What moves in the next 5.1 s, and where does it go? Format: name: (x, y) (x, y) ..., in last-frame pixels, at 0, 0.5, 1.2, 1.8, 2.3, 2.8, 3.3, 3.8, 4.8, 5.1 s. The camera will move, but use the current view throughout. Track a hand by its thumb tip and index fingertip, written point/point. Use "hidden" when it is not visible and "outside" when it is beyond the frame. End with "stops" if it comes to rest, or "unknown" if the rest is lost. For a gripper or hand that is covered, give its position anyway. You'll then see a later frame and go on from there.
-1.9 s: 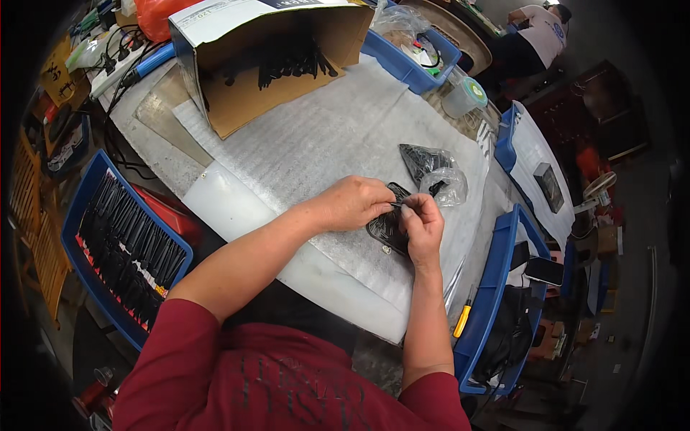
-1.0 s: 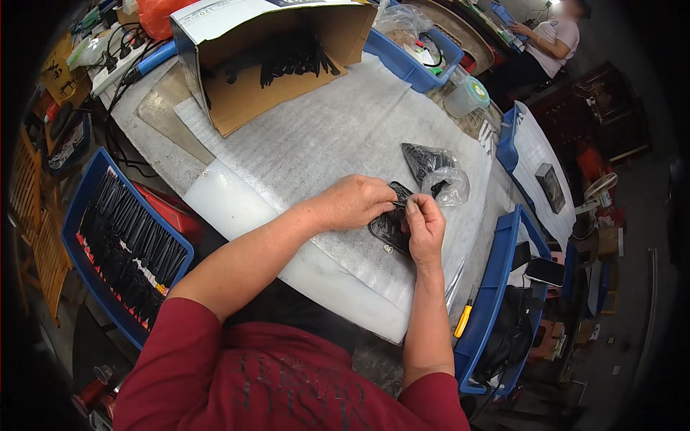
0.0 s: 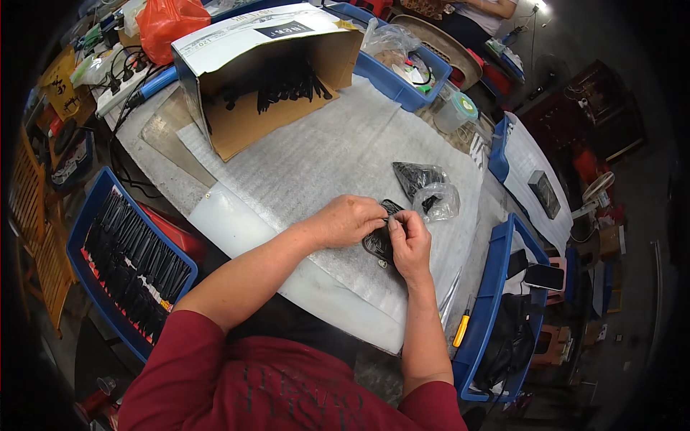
black plastic stick: (386, 219) (386, 221) (391, 220) (391, 219) (388, 219) (387, 211) (271, 227) (101, 244) (94, 240) (94, 246)
left hand: (381, 221)/(382, 216) (381, 225)/(382, 219) (384, 224)/(385, 218) (384, 224)/(384, 218) (381, 222)/(383, 217) (379, 215)/(381, 209) (266, 238)/(270, 224) (103, 249)/(101, 241) (97, 241)/(95, 239) (95, 239)/(96, 239)
right hand: (392, 218)/(394, 220) (392, 220)/(395, 222) (395, 219)/(396, 224) (396, 218)/(396, 223) (395, 217)/(395, 221) (394, 211)/(390, 212) (424, 205)/(420, 203) (431, 199)/(425, 197) (437, 202)/(433, 200) (434, 203)/(431, 201)

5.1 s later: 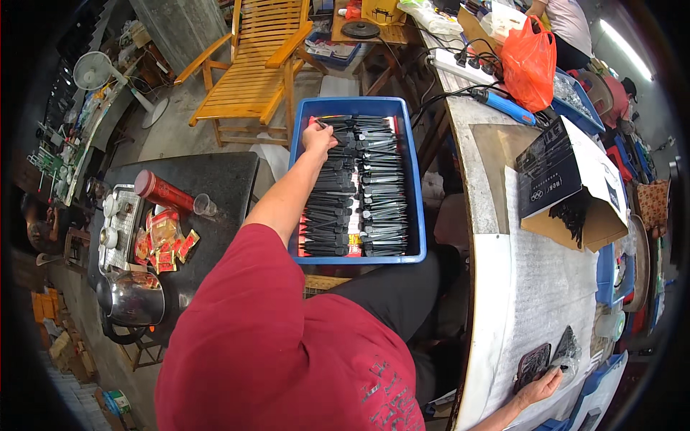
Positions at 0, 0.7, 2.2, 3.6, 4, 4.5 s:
black plastic stick: hidden hidden hidden (545, 342) (550, 339) (554, 325)
left hand: (333, 125)/(333, 126) (326, 137)/(322, 128) (546, 196)/(551, 188) (544, 345)/(551, 338) (552, 339)/(555, 334) (562, 324)/(559, 325)
right hand: (555, 369)/(553, 365) (554, 372)/(552, 368) (543, 362)/(538, 362) (552, 359)/(548, 358) (548, 357)/(545, 356) (544, 366)/(548, 364)

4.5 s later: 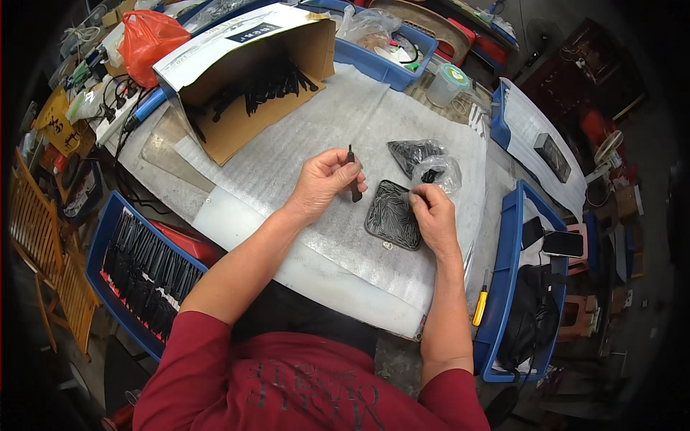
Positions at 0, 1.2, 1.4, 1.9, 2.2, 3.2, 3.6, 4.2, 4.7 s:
black plastic stick: (353, 175) (361, 187) (361, 188) (366, 180) (375, 195) (380, 209) (380, 211) (381, 206) (376, 200)
left hand: (358, 165)/(360, 166) (371, 181)/(373, 182) (372, 182)/(374, 182) (372, 185)/(374, 184) (377, 202)/(379, 193) (375, 214)/(378, 204) (375, 216)/(377, 206) (377, 211)/(379, 203) (373, 205)/(375, 197)
right hand: (414, 197)/(415, 191) (407, 209)/(409, 205) (405, 209)/(406, 209) (411, 203)/(413, 201) (410, 203)/(409, 196) (402, 211)/(402, 198) (399, 215)/(399, 199) (403, 206)/(404, 188) (456, 180)/(454, 175)

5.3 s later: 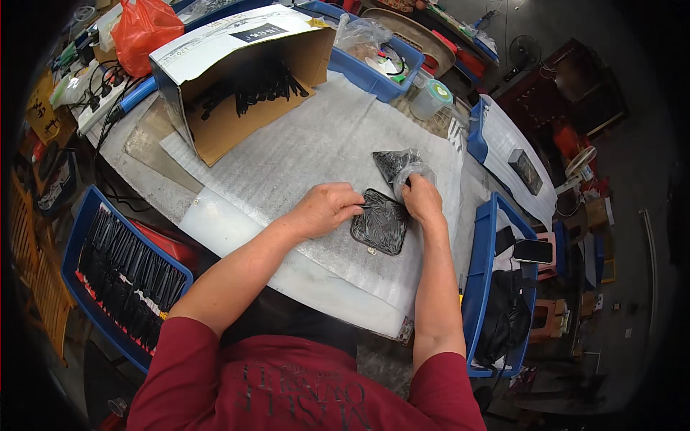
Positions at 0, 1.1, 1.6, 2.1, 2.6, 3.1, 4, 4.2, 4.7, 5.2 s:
right hand: (408, 184)/(411, 183) (391, 211)/(395, 202) (395, 210)/(390, 203) (381, 213)/(379, 202) (380, 213)/(379, 212) (379, 214)/(379, 215) (380, 213)/(379, 215) (379, 215)/(380, 218) (381, 211)/(379, 215) (376, 213)/(377, 217)

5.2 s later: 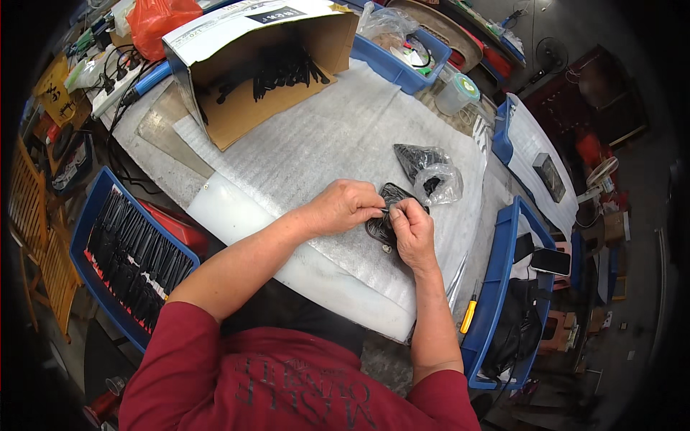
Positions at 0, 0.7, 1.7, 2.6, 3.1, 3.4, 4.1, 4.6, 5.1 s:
black plastic stick: (384, 210) (381, 209) (380, 188) (105, 256) (108, 262) (107, 262) (119, 269) (129, 272) hidden
left hand: (379, 214)/(378, 207) (377, 213)/(377, 207) (375, 197)/(374, 185) (108, 259)/(105, 255) (112, 264)/(110, 261) (110, 262)/(109, 261) (114, 266)/(113, 268) (121, 278)/(112, 278) (119, 253)/(111, 243)
right hand: (393, 209)/(394, 213) (391, 209)/(392, 210) (425, 198)/(419, 194) (433, 189)/(427, 187) (432, 190)/(427, 187) (430, 190)/(424, 189) (430, 191)/(425, 188) (431, 192)/(425, 189) (423, 195)/(419, 191)

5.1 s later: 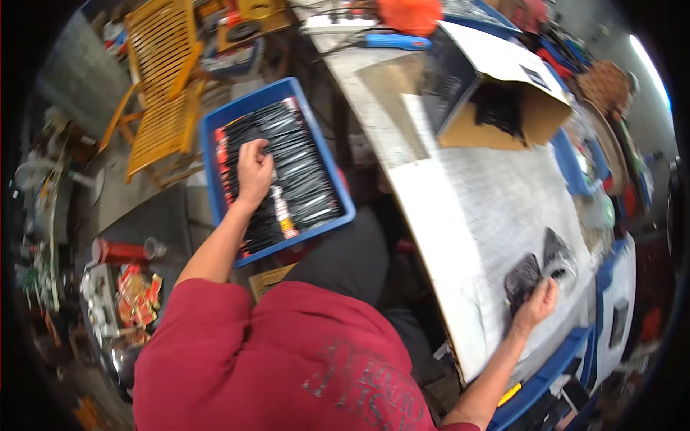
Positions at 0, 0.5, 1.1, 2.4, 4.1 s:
black plastic stick: hidden hidden hidden (509, 269) (528, 248)
left hand: (268, 155)/(267, 143) (467, 164)/(473, 154) (473, 117)/(473, 114) (498, 266)/(509, 263) (538, 248)/(537, 248)
right hand: (545, 279)/(544, 275) (535, 280)/(531, 279) (530, 281)/(526, 280) (526, 274)/(527, 270) (524, 286)/(524, 284)

